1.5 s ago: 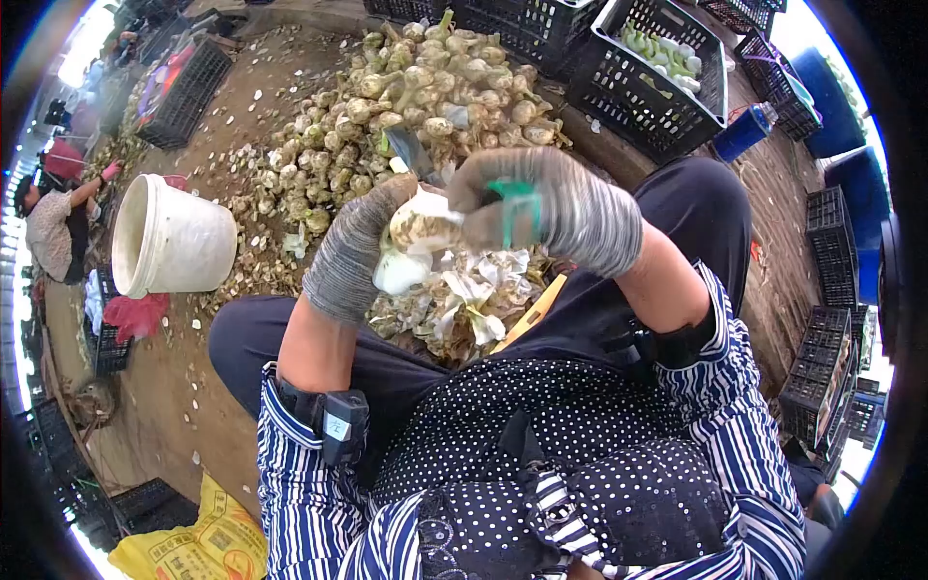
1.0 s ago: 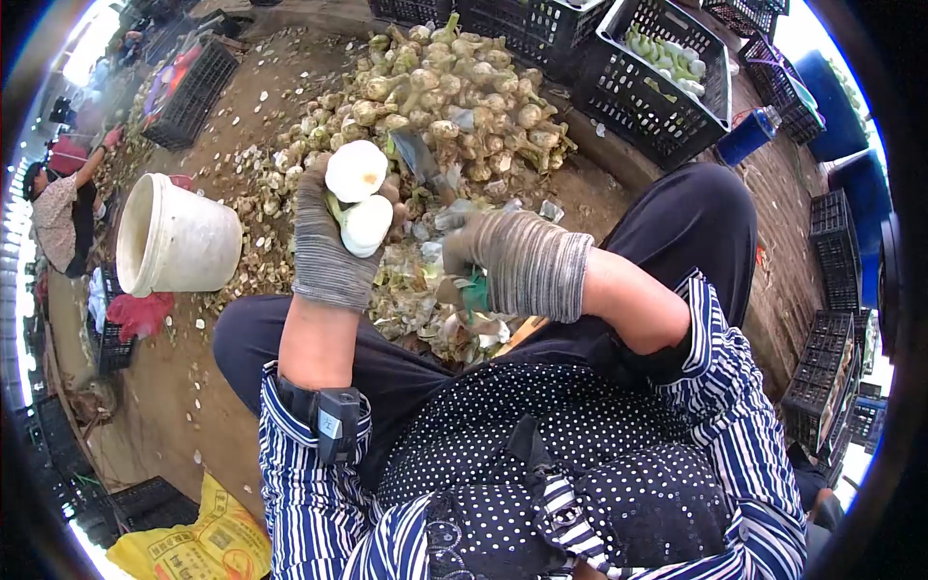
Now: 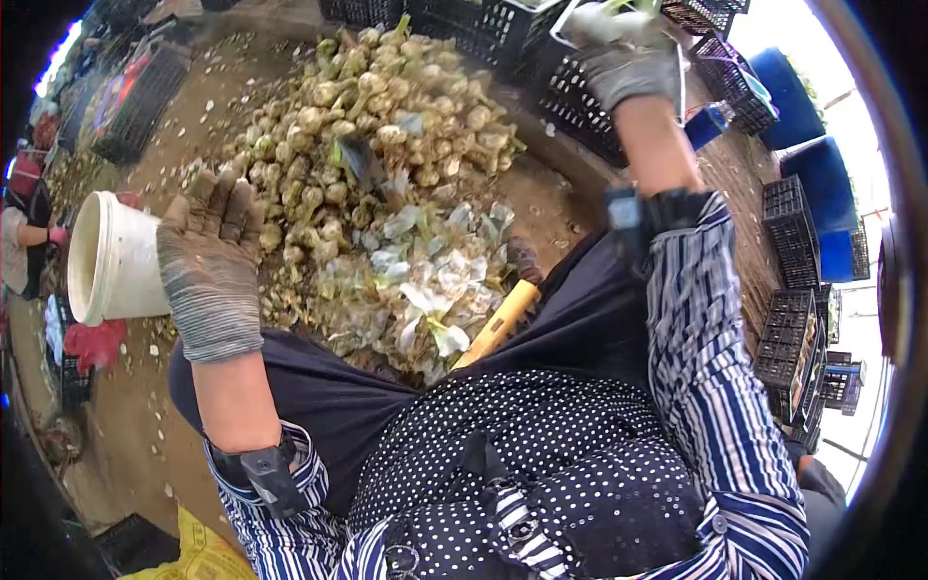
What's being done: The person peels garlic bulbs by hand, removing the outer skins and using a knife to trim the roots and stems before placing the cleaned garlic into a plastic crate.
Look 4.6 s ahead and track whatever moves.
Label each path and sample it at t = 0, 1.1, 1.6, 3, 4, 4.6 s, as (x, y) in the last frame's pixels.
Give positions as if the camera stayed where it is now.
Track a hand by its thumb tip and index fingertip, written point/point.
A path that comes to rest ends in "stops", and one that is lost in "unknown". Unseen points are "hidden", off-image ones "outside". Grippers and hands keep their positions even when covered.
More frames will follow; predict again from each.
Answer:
garlic bulb with green stem: hidden (329, 249) (308, 218) (305, 219) (324, 203) (336, 236)
left hand: (180, 201)/(209, 177) (168, 241)/(194, 204) (216, 221)/(251, 223) (269, 195)/(311, 197) (305, 206)/(310, 202) (343, 269)/(334, 210)
right hand: (635, 5)/outside (360, 245)/(340, 234) (313, 241)/(292, 206) (326, 246)/(321, 250) (357, 233)/(347, 208) (359, 211)/(359, 225)

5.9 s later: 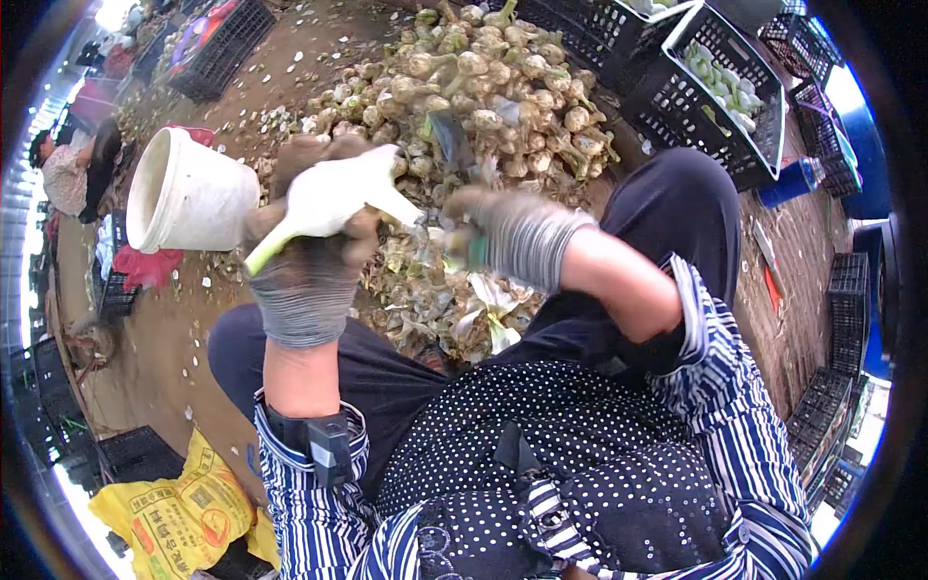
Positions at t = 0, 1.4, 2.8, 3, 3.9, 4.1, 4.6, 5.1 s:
garlic bulb with green stem: (325, 197) (328, 195) (374, 206) (386, 203) (329, 199) (344, 189) (369, 209) (412, 245)
left hand: (266, 209)/(307, 141) (290, 176)/(324, 164) (346, 189)/(375, 178) (359, 183)/(391, 169) (300, 165)/(323, 164) (342, 150)/(349, 158) (375, 217)/(365, 211) (454, 201)/(439, 182)
right hand: (462, 243)/(458, 213) (448, 311)/(387, 287) (409, 244)/(393, 204) (413, 229)/(392, 199) (477, 262)/(475, 241) (500, 257)/(502, 236) (503, 240)/(506, 203) (470, 131)/(463, 113)

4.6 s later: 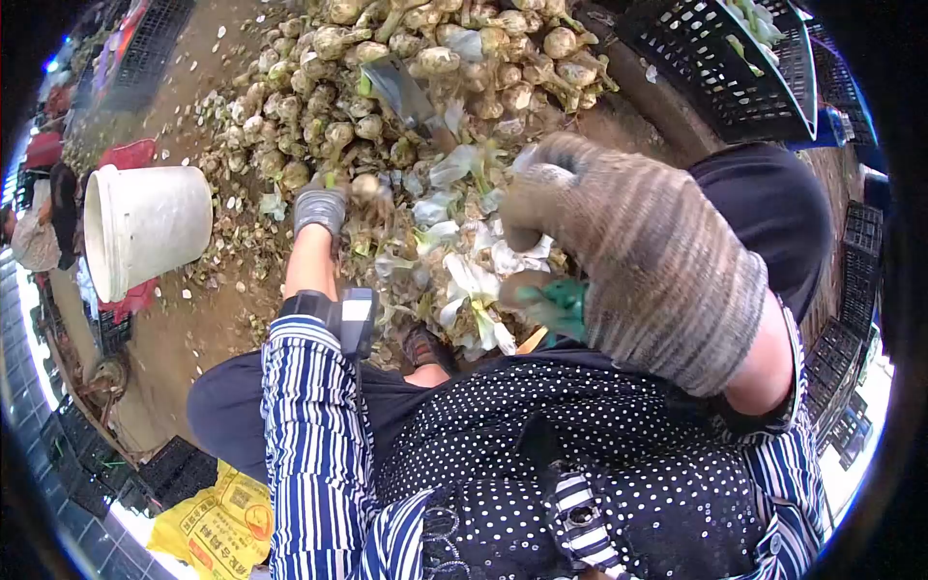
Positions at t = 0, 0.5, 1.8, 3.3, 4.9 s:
garlic bulb with green stem: (310, 221) (366, 292) (324, 351) (342, 319) (297, 367)
large garlic bulb with green stem: hidden (361, 108) (345, 277) (384, 270) (266, 292)
left hand: (342, 188)/(330, 183) (413, 224)/(387, 180) (306, 264)/(369, 225) (405, 317)/(390, 214) (254, 296)/(273, 204)
right hand: (504, 290)/(500, 209) (416, 101)/(405, 62) (431, 290)/(399, 250) (447, 252)/(431, 231) (476, 192)/(432, 178)

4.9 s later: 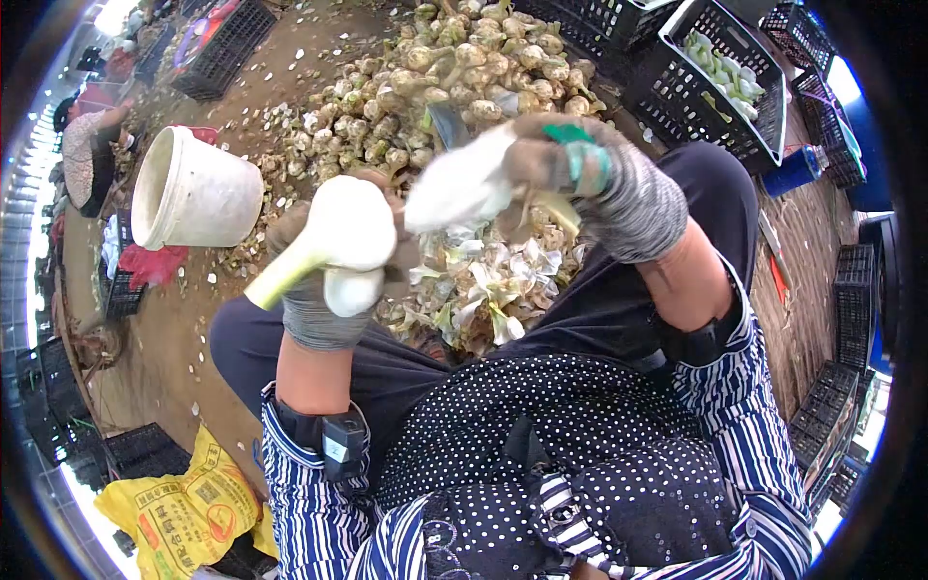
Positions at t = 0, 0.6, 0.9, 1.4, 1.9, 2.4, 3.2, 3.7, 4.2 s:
garlic bulb with green stem: (351, 289) (361, 268) (388, 262) (398, 253) (405, 291) (388, 274) (385, 266) (355, 251) (478, 203)
large garlic bulb with green stem: (348, 225) (378, 193) (403, 201) (410, 184) (424, 231) (405, 220) (398, 209) (344, 186) (488, 138)
left hand: (347, 213)/(366, 173) (323, 180)/(375, 150) (375, 178)/(408, 159) (366, 165)/(416, 157) (385, 192)/(441, 181) (388, 203)/(417, 187) (359, 180)/(412, 177) (299, 171)/(363, 150) (449, 146)/(450, 88)
right hand: (505, 166)/(478, 172) (463, 251)/(476, 216) (444, 222)/(437, 173) (460, 216)/(450, 193) (469, 208)/(459, 211) (453, 237)/(439, 208) (444, 252)/(424, 232) (468, 250)/(462, 226) (528, 106)/(462, 128)

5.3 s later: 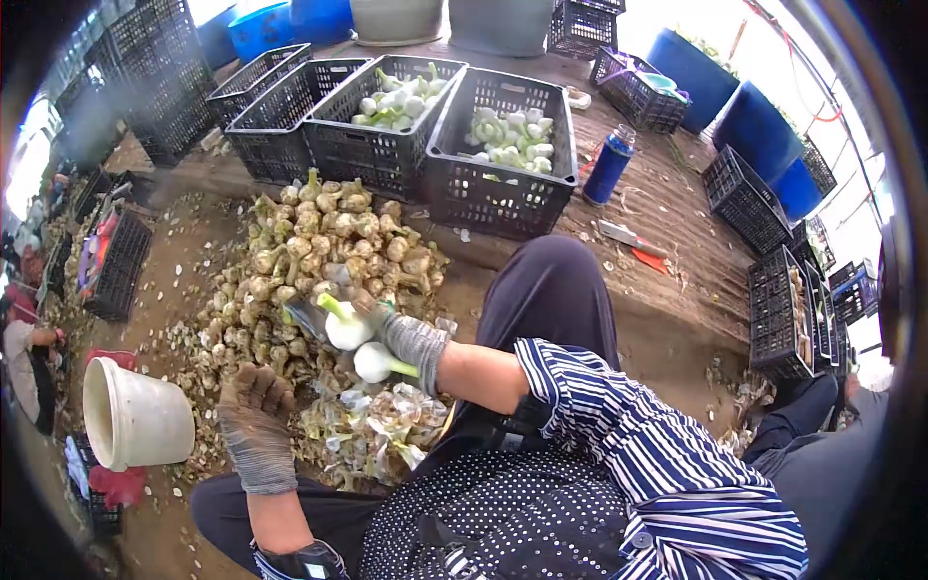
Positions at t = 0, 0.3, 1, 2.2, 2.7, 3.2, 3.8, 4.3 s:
garlic bulb with green stem: (376, 362) (388, 357) (437, 137) hidden hidden hidden hidden hidden
large garlic bulb with green stem: (347, 326) (356, 325) (381, 70) hidden hidden hidden hidden hidden
garlic bulb with long green stem: hidden hidden hidden (278, 357) (316, 412) (297, 413) (292, 399) (307, 417)
left hand: (226, 382)/(248, 370) (224, 391)/(249, 373) (224, 397)/(244, 377) (230, 390)/(263, 381) (289, 390)/(313, 396) (272, 393)/(302, 396) (286, 400)/(288, 377) (312, 445)/(289, 397)
right hand: (356, 287)/(332, 328) (367, 287)/(347, 331) (422, 108)/(424, 114) (272, 368)/(276, 345) (331, 423)/(337, 403) (314, 417)/(311, 406) (316, 416)/(314, 401) (322, 402)/(319, 395)

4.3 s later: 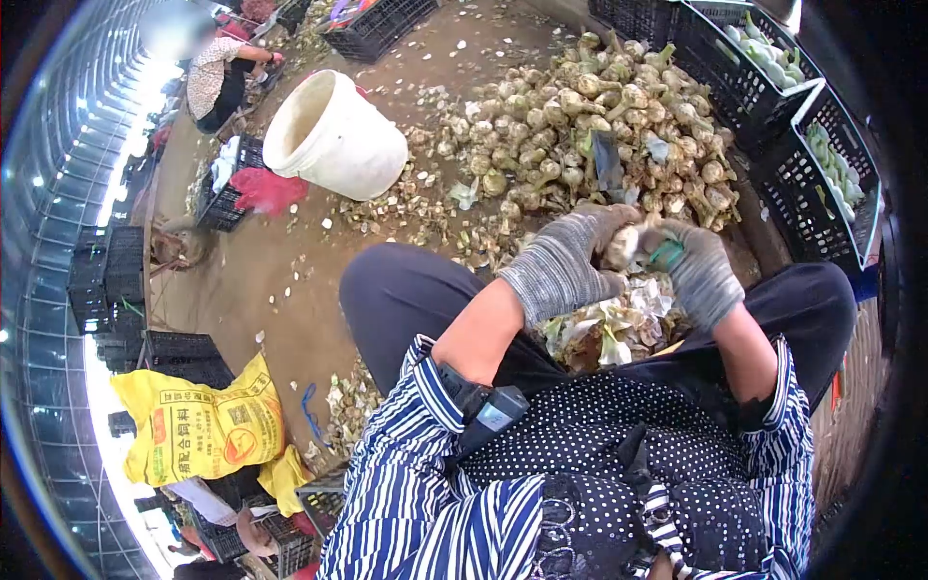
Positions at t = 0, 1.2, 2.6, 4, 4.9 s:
garlic bulb with long green stem: (624, 246) (604, 192) (646, 223) (606, 220) (513, 188)
left hand: (615, 276)/(629, 215) (584, 195)/(607, 165) (635, 201)/(652, 205) (583, 180)/(607, 209) (486, 150)/(526, 155)
right hand: (648, 245)/(642, 236) (696, 193)/(672, 196) (677, 246)/(671, 224) (627, 262)/(626, 251) (624, 228)/(634, 212)

